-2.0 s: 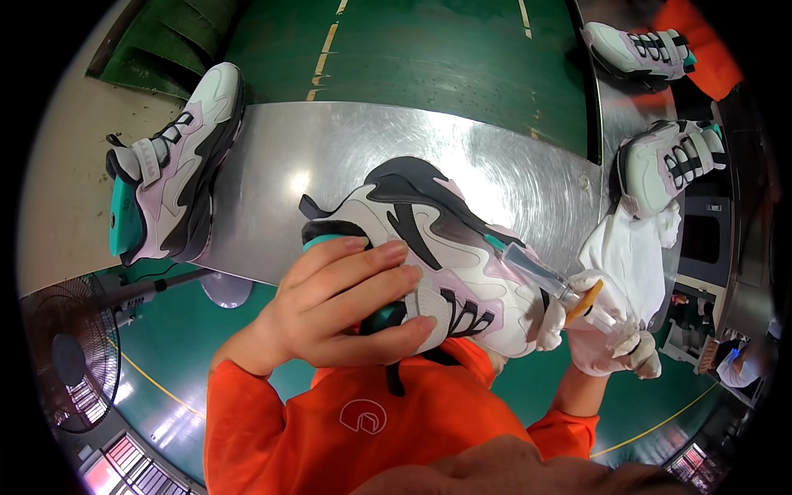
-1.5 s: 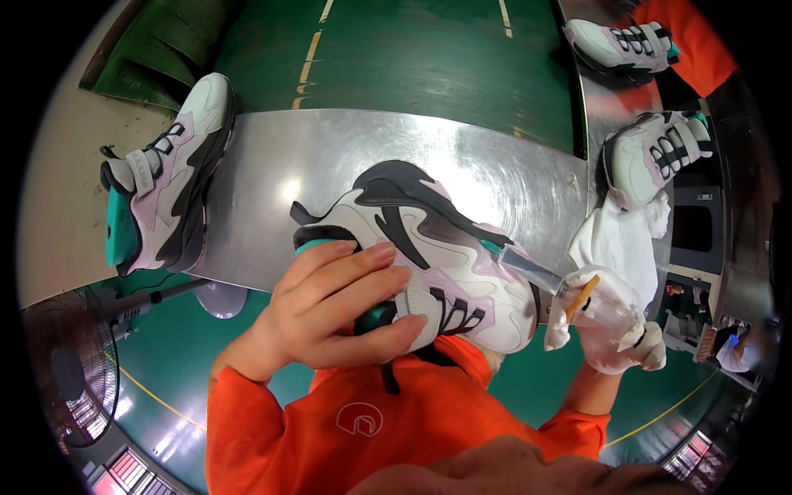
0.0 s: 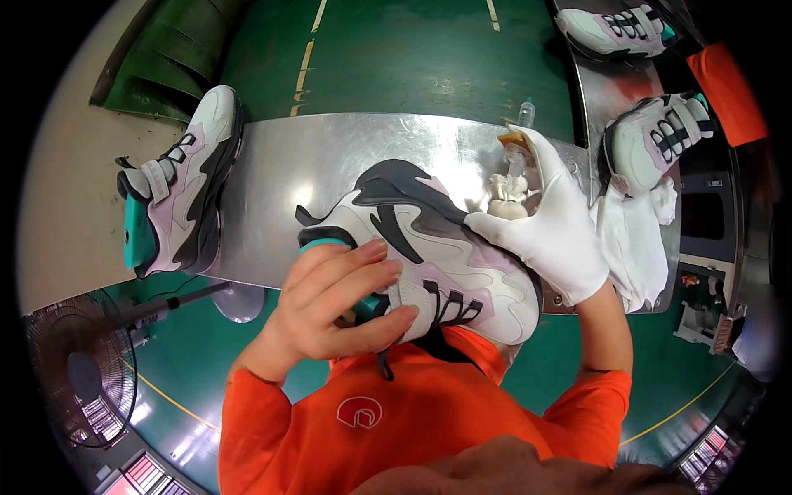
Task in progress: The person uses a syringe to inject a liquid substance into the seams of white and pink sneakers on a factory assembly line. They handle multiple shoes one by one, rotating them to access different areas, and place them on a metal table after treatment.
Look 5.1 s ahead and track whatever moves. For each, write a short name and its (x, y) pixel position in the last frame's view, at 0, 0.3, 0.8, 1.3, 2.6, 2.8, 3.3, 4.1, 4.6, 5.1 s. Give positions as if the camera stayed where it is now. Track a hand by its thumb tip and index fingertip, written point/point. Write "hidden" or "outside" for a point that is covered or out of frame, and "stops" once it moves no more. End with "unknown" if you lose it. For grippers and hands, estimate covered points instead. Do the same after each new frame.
clear syringe with green tip: (520, 146) (505, 144) (574, 160) (627, 294) (571, 326) (573, 336) (567, 351) (547, 368) (526, 345) (508, 328)
white and pink sneaker: (423, 260) (420, 257) (425, 261) (433, 264) (439, 262) (445, 262) (442, 277) (442, 289) (474, 272) (476, 251)
left hand: (389, 305)/(408, 311) (391, 303)/(410, 311) (391, 301)/(408, 304) (392, 297)/(411, 298) (394, 310)/(404, 292) (394, 313)/(406, 287) (392, 332)/(396, 310) (402, 339)/(411, 322) (409, 297)/(438, 259) (421, 267)/(441, 207)
right hand: (480, 217)/(509, 143) (467, 215)/(497, 138) (541, 228)/(571, 143) (586, 335)/(625, 280) (622, 407)/(575, 323) (621, 429)/(575, 332) (602, 434)/(565, 337) (535, 444)/(539, 357) (482, 430)/(525, 360) (475, 387)/(503, 343)

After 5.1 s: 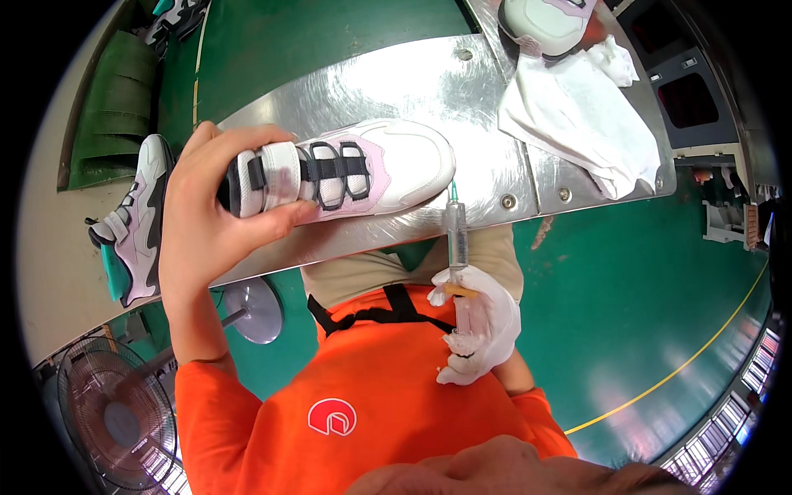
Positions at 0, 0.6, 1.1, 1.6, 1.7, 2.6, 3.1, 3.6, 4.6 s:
clear syringe with green tip: (458, 257) (546, 222) (518, 177) (555, 68) (576, 77) (564, 171) (506, 151) (461, 98) (469, 71)
white and pink sneaker: (346, 173) (340, 228) (337, 228) (345, 204) (354, 187) (294, 216) (305, 193) (295, 178) (284, 135)
left hand: (294, 211)/(280, 144) (316, 301)/(304, 277) (325, 298)/(304, 275) (304, 272)/(287, 233) (303, 251)/(289, 189) (233, 155)/(255, 60) (246, 126)/(285, 31) (230, 110)/(269, 27) (217, 49)/(248, 27)
right hand: (444, 338)/(452, 275) (488, 333)/(549, 226) (430, 270)/(521, 175) (479, 113)/(542, 59) (492, 114)/(568, 70) (585, 260)/(570, 149) (689, 436)/(568, 147) (624, 224)/(491, 85) (523, 130)/(504, 67)

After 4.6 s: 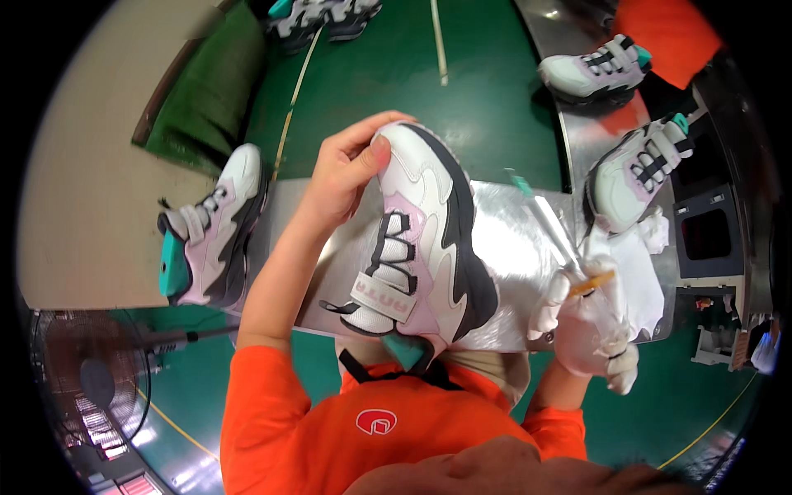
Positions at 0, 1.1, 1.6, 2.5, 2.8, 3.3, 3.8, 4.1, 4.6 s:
clear syringe with green tip: (567, 250) (605, 292) (612, 279) (613, 318) (578, 353) (536, 333) (549, 340) (556, 345) (555, 359)
white and pink sneaker: (421, 245) (338, 24) stops
white and pink sneaker: (595, 74) (620, 71) (428, 235) (383, 303) (385, 299) (373, 297) (386, 299) (383, 305) (388, 308)
left hand: (393, 137)/(411, 118) (591, 93)/(575, 48) (433, 244)/(380, 191) (332, 342)/(336, 351) (325, 366)/(321, 334) (331, 360)/(335, 342) (331, 343)/(338, 336) (332, 351)/(340, 345) (340, 364)/(349, 356)
right hand: (590, 316)/(585, 244) (542, 324)/(605, 296) (574, 294)/(615, 263) (583, 360)/(614, 306) (603, 417)/(587, 341) (603, 386)/(544, 318) (618, 382)/(556, 328) (624, 400)/(565, 339) (615, 443)/(557, 353)

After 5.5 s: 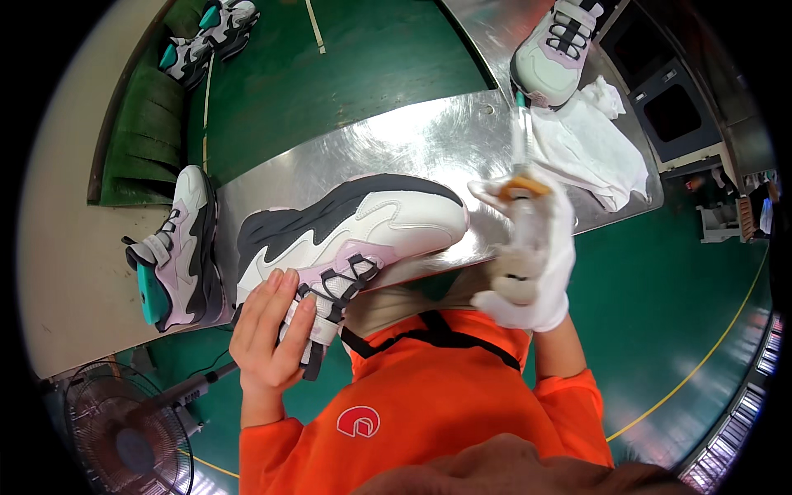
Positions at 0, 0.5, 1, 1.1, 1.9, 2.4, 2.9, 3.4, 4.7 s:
clear syringe with green tip: (521, 179) (579, 186) (541, 285) (536, 290) (527, 291) (560, 120) (565, 202) (524, 279) (469, 239)
white and pink sneaker: (346, 250) (344, 245) (347, 253) (346, 254) (347, 251) (341, 237) (346, 239) (344, 245) (348, 179)
left hand: (306, 316)/(307, 295) (311, 312)/(304, 288) (309, 318)/(312, 302) (309, 318)/(312, 302) (308, 318)/(312, 299) (313, 306)/(304, 277) (318, 309)/(308, 284) (310, 313)/(313, 293) (278, 222)/(284, 156)
right hand: (468, 287)/(524, 170) (533, 268)/(585, 175) (588, 370)/(544, 268) (590, 385)/(539, 275) (577, 413)/(541, 274) (486, 168)/(541, 103) (511, 246)/(555, 198) (571, 408)/(528, 267) (481, 340)/(467, 246)

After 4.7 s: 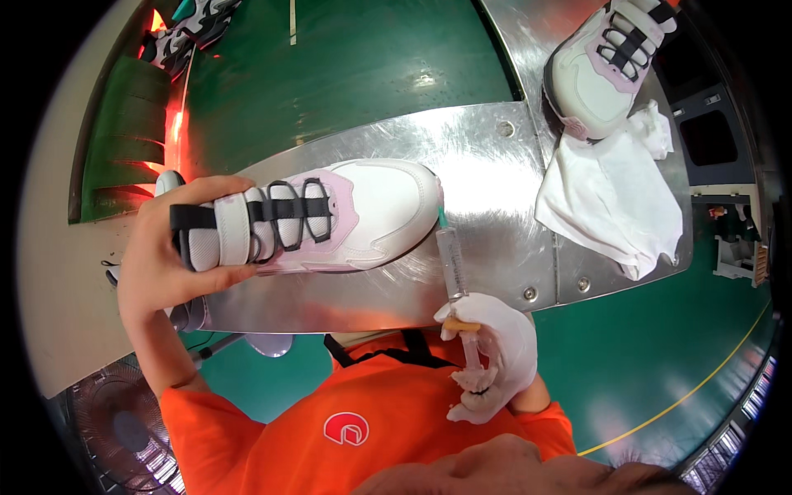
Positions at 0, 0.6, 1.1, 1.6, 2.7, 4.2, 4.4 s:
clear syringe with green tip: (458, 295) (449, 296) (464, 319) (128, 426) (294, 205) (611, 242) (613, 243)
white and pink sneaker: (316, 219) (301, 219) (268, 253) (238, 267) (274, 227) outside outside
left hand: (235, 274)/(237, 193) (405, 186)/(407, 163) (384, 249)/(405, 186) (102, 245)/(115, 139) (147, 183)/(175, 161) outside outside
right hand: (451, 404)/(452, 308) (447, 401)/(444, 307) (485, 438)/(466, 327) outside/(154, 309) (322, 302)/(321, 166) (540, 281)/(604, 247) (542, 287)/(609, 248)

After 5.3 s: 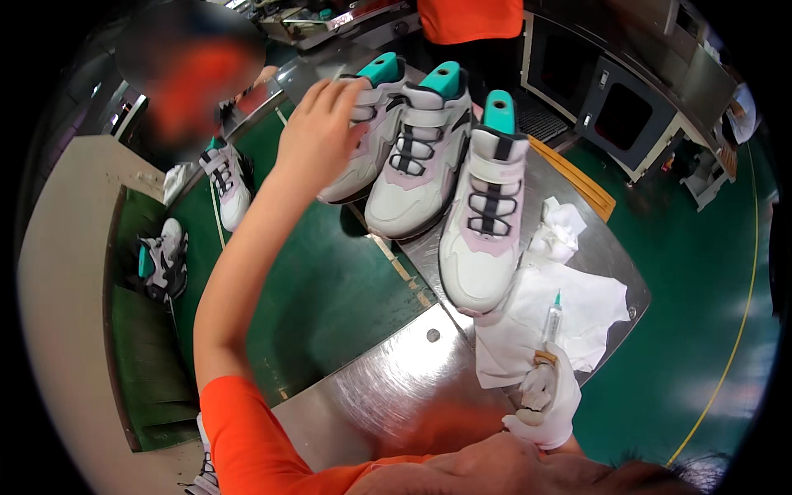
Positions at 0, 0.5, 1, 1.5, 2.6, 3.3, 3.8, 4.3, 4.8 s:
clear syringe with green tip: (547, 346) (541, 328) (532, 361) (491, 490) (514, 480) (492, 494) (464, 455) (466, 454) outside
white and pink sneaker: (485, 217) (450, 249) (351, 474) (363, 470) (376, 474) (368, 472) (356, 446) (348, 446) outside
left hand: (373, 131)/(376, 95) (383, 218)/(431, 193) outside outside outside outside (324, 489)/(309, 464) (394, 423)/(393, 385) outside/(288, 443)
right hand: (505, 417)/(548, 348) (505, 387)/(532, 325) (520, 409)/(529, 344) outside/(502, 466) outside/(519, 455) outside/(498, 487) outside/(462, 468) outside/(465, 462) outside/(471, 485)

